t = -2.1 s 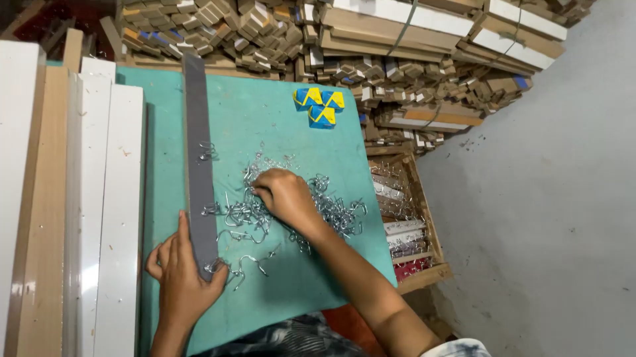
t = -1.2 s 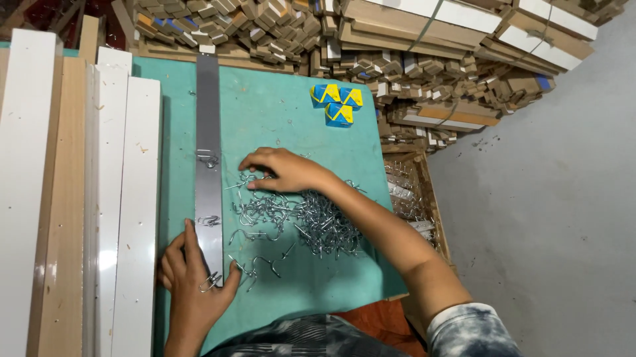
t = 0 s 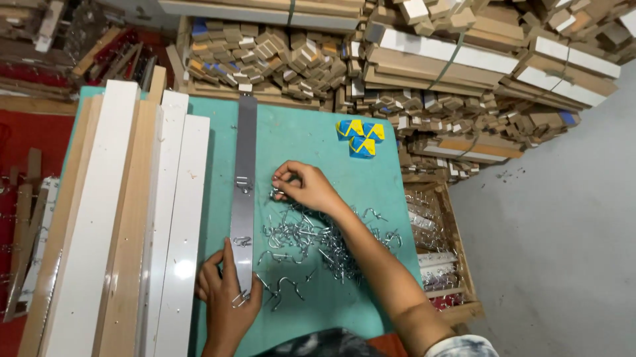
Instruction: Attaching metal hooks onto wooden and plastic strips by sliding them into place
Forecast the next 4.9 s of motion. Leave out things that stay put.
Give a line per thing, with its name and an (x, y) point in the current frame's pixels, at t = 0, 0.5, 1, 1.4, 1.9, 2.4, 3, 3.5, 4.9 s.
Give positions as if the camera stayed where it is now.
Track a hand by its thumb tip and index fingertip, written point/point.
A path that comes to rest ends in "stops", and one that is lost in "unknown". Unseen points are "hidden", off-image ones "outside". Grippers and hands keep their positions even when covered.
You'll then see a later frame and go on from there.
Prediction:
grey strip with hooks: (242, 194) (242, 193) (250, 204) (247, 211) (245, 204) (245, 204) (238, 194) (245, 198) (250, 203)
metal hook: (275, 190) (278, 198) (287, 200) (295, 190) (315, 207) (295, 207) (272, 160) (259, 147) (272, 146)
left hand: (255, 279)/(226, 240) (255, 278)/(225, 241) (268, 288)/(234, 252) (261, 312)/(212, 266) (302, 232)/(286, 198) (293, 212)/(292, 207) (282, 237)/(271, 203) (281, 242)/(267, 215) (271, 245)/(271, 219)
right hand: (274, 185)/(274, 181) (280, 200)/(279, 200) (289, 195)/(291, 201) (294, 192)/(286, 188) (301, 212)/(313, 211) (298, 218)/(295, 200) (276, 161)/(278, 158) (259, 148)/(257, 142) (270, 145)/(270, 148)

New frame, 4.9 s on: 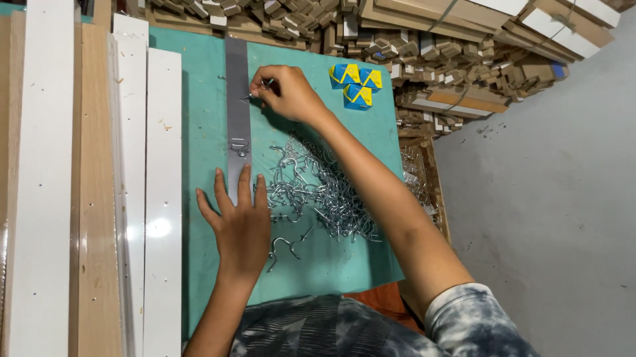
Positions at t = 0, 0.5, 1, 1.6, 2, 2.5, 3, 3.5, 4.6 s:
grey strip with hooks: (238, 159) (240, 156) (242, 155) (247, 156) (248, 164) (249, 160) (241, 147) stops
metal hook: (256, 92) (256, 92) (256, 93) (247, 92) (241, 92) stops
metal hook: hidden hidden hidden hidden hidden (278, 157) (263, 54) (254, 38) (237, 36)
left hand: (261, 205)/(260, 177) (267, 212)/(257, 179) (266, 211)/(258, 177) (265, 210)/(258, 179) (250, 212)/(256, 176) (249, 208)/(255, 175) (247, 214)/(257, 175) (242, 224)/(256, 181) (242, 223)/(257, 182)
right hand: (254, 91)/(254, 94) (256, 92)/(256, 89) (255, 94)/(255, 91) (251, 100)/(237, 96) (231, 118)/(246, 99) (274, 170)/(279, 156) (257, 54)/(256, 52) (248, 41)/(251, 46) (240, 45)/(243, 48)

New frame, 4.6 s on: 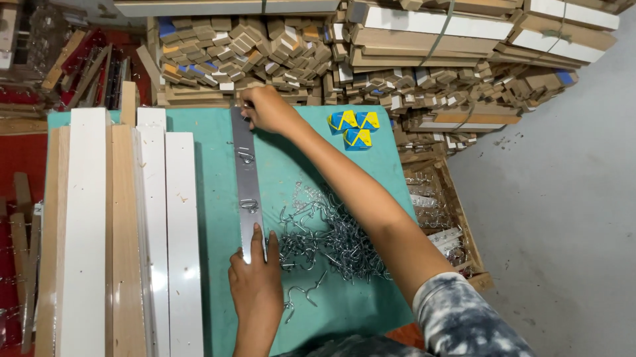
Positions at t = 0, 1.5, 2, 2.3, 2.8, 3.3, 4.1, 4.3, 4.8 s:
grey strip with hooks: (249, 210) (507, 232) (474, 221) (445, 218) (436, 216) (440, 229) stops
metal hook: (245, 156) (586, 233) (523, 220) (482, 221) (468, 218) (473, 224) hidden hidden hidden
metal hook: (241, 105) (633, 217) (545, 215) (493, 222) (483, 219) (485, 222) hidden hidden hidden
left hand: (259, 274)/(269, 234) (477, 303)/(462, 235) (475, 227)/(447, 221) (442, 213)/(432, 201) (412, 214)/(417, 201) (417, 236)/(420, 226) (371, 262)/(385, 234) (269, 281)/(273, 256) (223, 318)/(198, 283)
right hand: (245, 112)/(247, 114) outside/(597, 205) (543, 215)/(508, 222) (472, 229)/(457, 233) (449, 235)/(450, 223) (445, 245)/(448, 232) (442, 237)/(434, 235) (395, 249)/(388, 249) (221, 262)/(227, 236)

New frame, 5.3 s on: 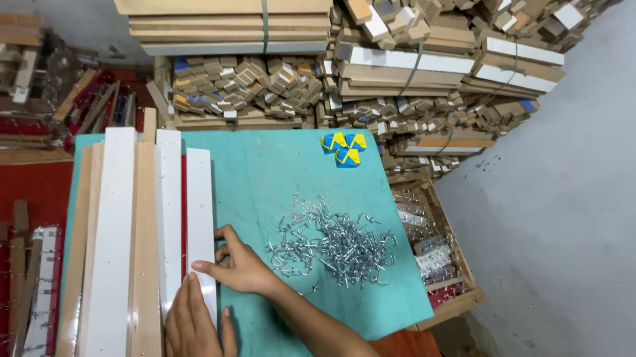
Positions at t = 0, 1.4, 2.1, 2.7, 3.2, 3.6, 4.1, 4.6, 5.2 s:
white-faced wooden strip: (201, 248) (219, 234) (251, 192) (270, 205) (276, 185) (273, 185) (257, 200) (259, 226) (273, 220)
left hand: (222, 307)/(192, 277) (253, 292)/(206, 258) (257, 274)/(241, 243) (269, 264)/(261, 248) (259, 259)/(251, 234) (270, 266)/(261, 252) (257, 250)/(259, 252) (261, 251)/(252, 245) (276, 242)/(266, 229)
right hand: (196, 265)/(212, 243) (222, 236)/(212, 238) (252, 194)/(250, 191) (283, 140)/(278, 146) (274, 166)/(269, 138) (298, 129)/(285, 138) (321, 173)/(312, 153) (332, 197)/(328, 183) (309, 203)/(310, 195)

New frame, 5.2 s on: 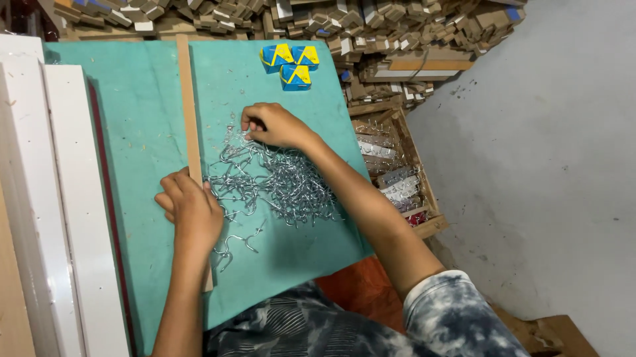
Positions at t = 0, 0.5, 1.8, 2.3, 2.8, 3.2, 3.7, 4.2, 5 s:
small metal screw eye: (247, 134) (240, 120) hidden hidden (179, 68) (181, 75) (186, 78) (182, 76) (181, 72)
left hand: (205, 188)/(190, 174) (202, 147)/(178, 132) (193, 121)/(179, 98) stops
right hand: (247, 138)/(246, 129) (243, 123)/(239, 116) (193, 72)/(191, 69) (189, 74)/(194, 77) (174, 76)/(166, 58) (176, 76)/(182, 74) (179, 89)/(183, 67) (176, 78)/(184, 73) (181, 74)/(177, 71)

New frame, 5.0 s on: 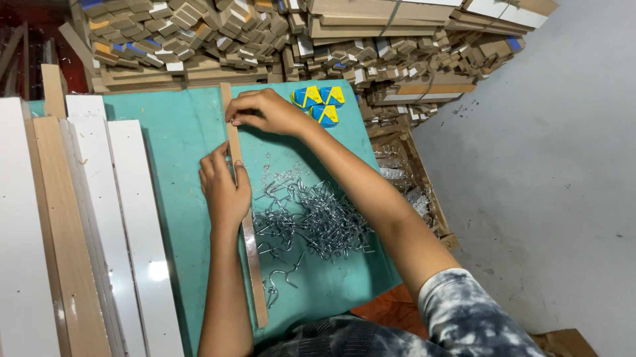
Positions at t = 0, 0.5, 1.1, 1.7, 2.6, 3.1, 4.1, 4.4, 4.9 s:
right hand: (230, 123)/(227, 121) (228, 127)/(234, 126) (231, 122)/(227, 116) (231, 124)/(242, 129) (232, 119)/(235, 120) (237, 120)/(236, 115) (232, 113)/(242, 124) (242, 117)/(235, 113) (232, 112)/(245, 121)

